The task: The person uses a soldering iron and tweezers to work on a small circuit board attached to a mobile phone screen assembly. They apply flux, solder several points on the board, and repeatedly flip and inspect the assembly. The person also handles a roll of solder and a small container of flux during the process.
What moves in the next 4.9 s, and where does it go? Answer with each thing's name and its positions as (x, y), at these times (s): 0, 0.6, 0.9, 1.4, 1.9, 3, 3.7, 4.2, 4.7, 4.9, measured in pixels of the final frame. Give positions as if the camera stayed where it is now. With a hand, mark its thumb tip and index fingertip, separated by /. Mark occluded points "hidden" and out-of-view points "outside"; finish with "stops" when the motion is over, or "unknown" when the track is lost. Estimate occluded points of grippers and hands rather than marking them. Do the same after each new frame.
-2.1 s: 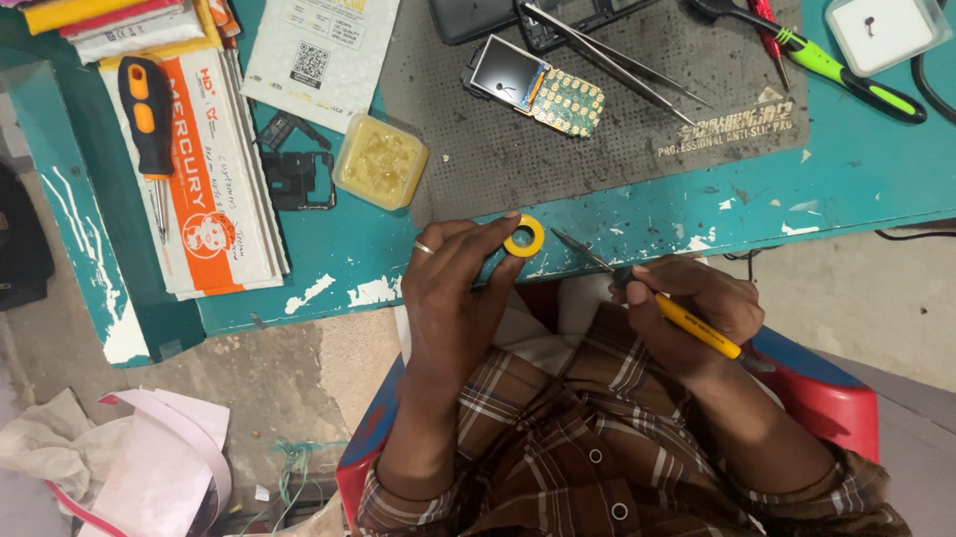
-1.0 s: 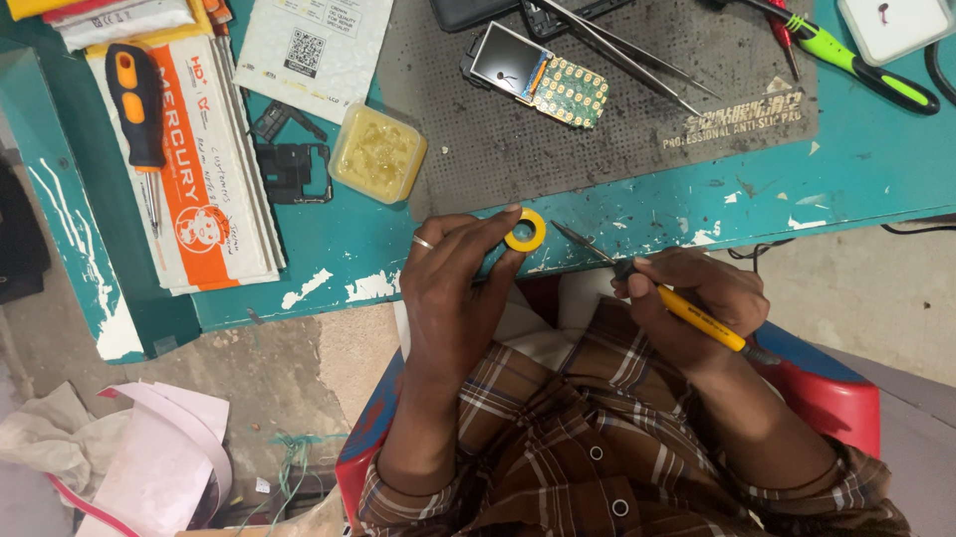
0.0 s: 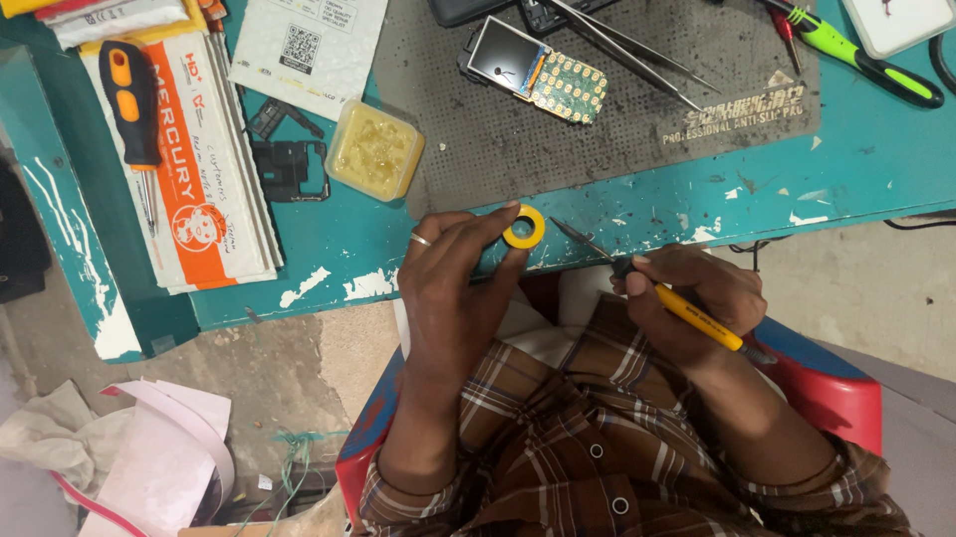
yellow solder spool: (524, 227) (524, 227) (524, 227) outside outside stops
yellow-handled soldering iron: (668, 298) (666, 297) (685, 295) (793, 257) (804, 261) (811, 255) (815, 260) (778, 243) (728, 208) (718, 202)
tiny black wired component: (500, 70) (500, 70) (500, 70) hidden hidden hidden (580, 167) (576, 124) (571, 106) (574, 115)
left hand: (523, 252)/(514, 210) (526, 250)/(517, 210) (523, 251)/(514, 212) (339, 29)/outside (447, 40)/(464, 0) (512, 67)/(513, 47) (576, 176)/(552, 185) (575, 134)/(552, 141) (572, 121)/(547, 131) (569, 128)/(544, 142)
right hand: (629, 269)/(652, 262) (629, 266)/(649, 264) (654, 268)/(664, 264) (816, 257)/(790, 269) (836, 260)/(809, 268) (847, 250)/(811, 264) (835, 256)/(806, 249) (738, 210)/(772, 204) (686, 178)/(701, 173) (677, 176)/(695, 158)

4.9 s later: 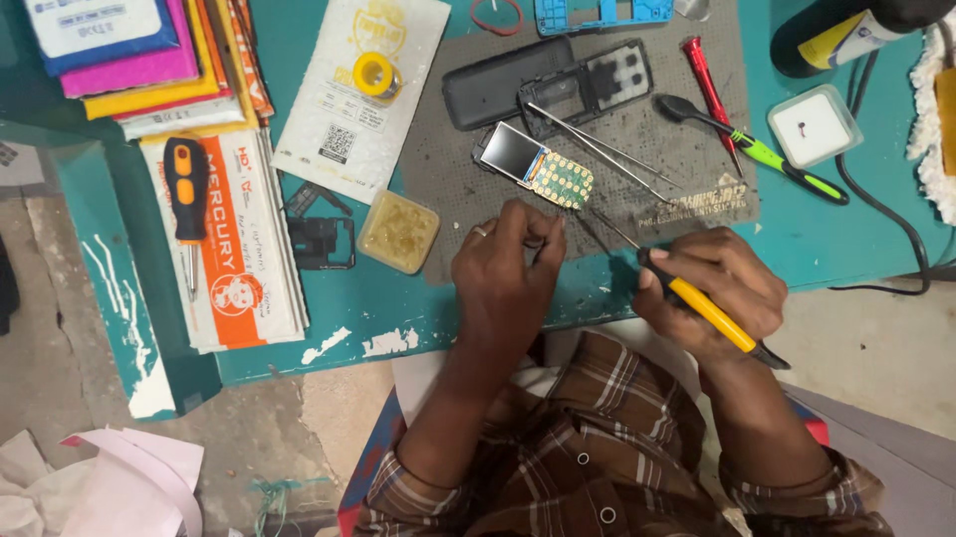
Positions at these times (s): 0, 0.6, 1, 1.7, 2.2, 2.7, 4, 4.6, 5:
yellow-handled soldering iron: (678, 286) (656, 287) stops
right hand: (646, 263)/(659, 252) (622, 265)/(635, 254) stops

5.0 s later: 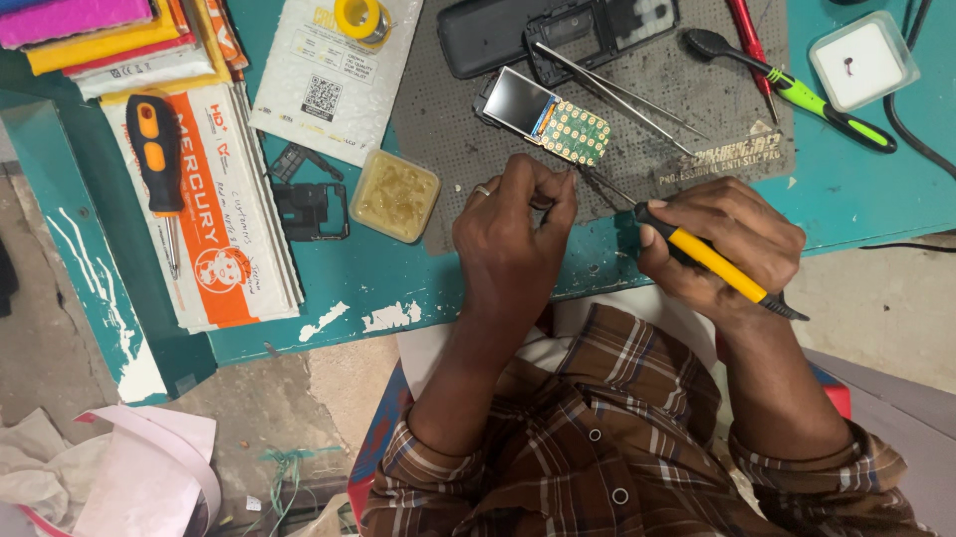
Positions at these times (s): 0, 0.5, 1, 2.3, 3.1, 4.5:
yellow-handled soldering iron: (680, 239) (680, 240) (680, 240) (681, 240) (802, 311) (760, 299)
right hand: (644, 219)/(659, 205) (641, 220)/(658, 207) (642, 220)/(660, 207) (645, 221)/(661, 208) (767, 292)/(776, 278) (720, 276)/(736, 265)

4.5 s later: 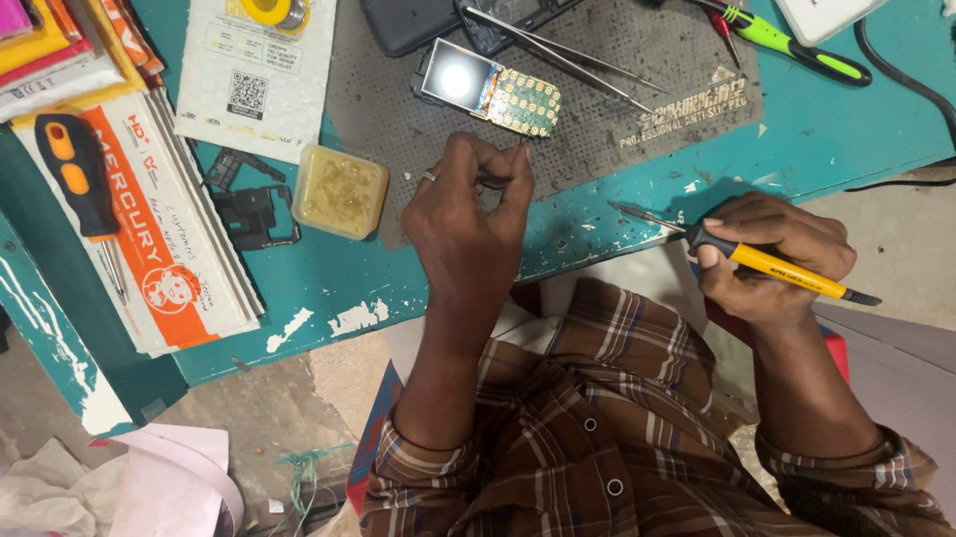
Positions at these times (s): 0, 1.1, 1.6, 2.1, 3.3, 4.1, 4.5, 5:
yellow-handled soldering iron: (742, 255) (658, 200) (653, 197) (655, 200) (657, 199) (670, 195) (696, 185) (739, 167)
left hand: (526, 151)/(504, 175) (530, 152)/(506, 170) (529, 152)/(506, 170) (530, 151)/(506, 168) (528, 151)/(504, 168) (528, 153)/(504, 170) (529, 152)/(506, 170) (510, 160)/(499, 142)
right hand: (699, 236)/(715, 223) (620, 175)/(633, 159) (612, 173)/(632, 156) (615, 177)/(630, 161) (617, 175)/(631, 159) (626, 173)/(646, 156) (648, 165)/(664, 148) (694, 145)/(701, 135)

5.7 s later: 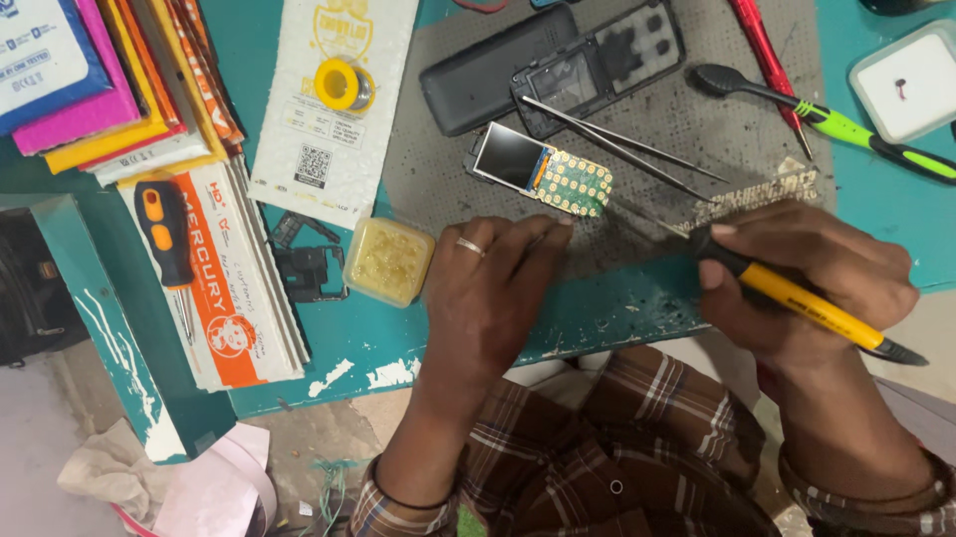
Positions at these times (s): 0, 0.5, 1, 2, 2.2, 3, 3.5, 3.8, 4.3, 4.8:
yellow-handled soldering iron: (754, 277) (740, 279) (723, 283) (716, 287) (722, 287) (719, 286) (727, 284) (757, 280) (847, 366) (826, 359)
right hand: (705, 254)/(730, 232) (693, 255)/(716, 235) (682, 256)/(697, 242) (675, 255)/(689, 244) (676, 253)/(693, 242) (676, 249)/(686, 238) (679, 256)/(695, 241) (708, 253)/(725, 238) (855, 373)/(843, 363) (840, 354)/(819, 349)

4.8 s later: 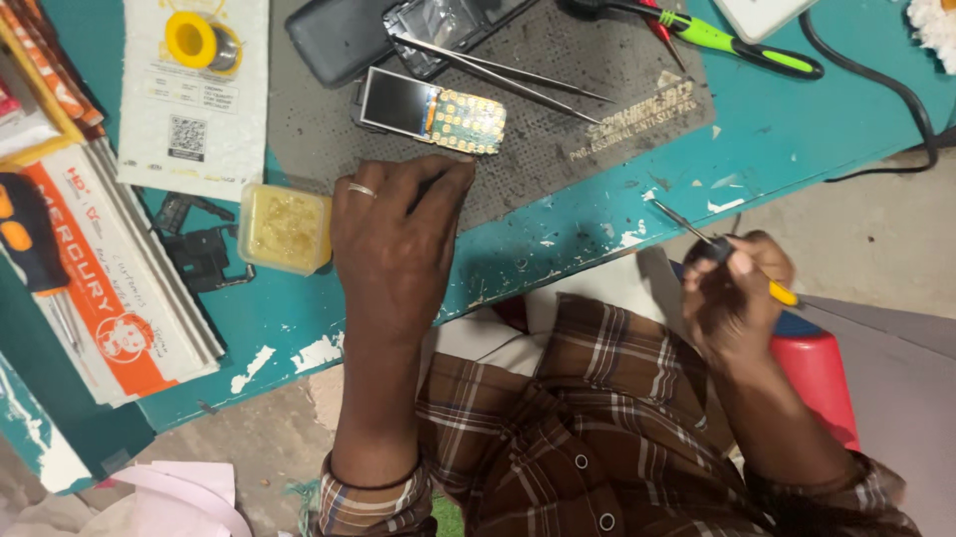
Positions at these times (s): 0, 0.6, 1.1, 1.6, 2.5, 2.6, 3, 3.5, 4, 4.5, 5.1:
yellow-handled soldering iron: (735, 261) (636, 205) (618, 202) (655, 155) (607, 166) stops
left hand: (460, 191)/(466, 165) (455, 178)/(459, 151) (456, 181)/(452, 149) (455, 178)/(459, 154) stops
right hand: (745, 253)/(729, 254) (600, 176)/(610, 177) (582, 185)/(593, 174) (609, 147)/(616, 128) (558, 152)/(567, 140) (558, 152)/(566, 143) (555, 157)/(567, 145) (556, 157)/(568, 145) (562, 154)/(579, 138) (559, 156)/(573, 144) (559, 159)/(576, 146)

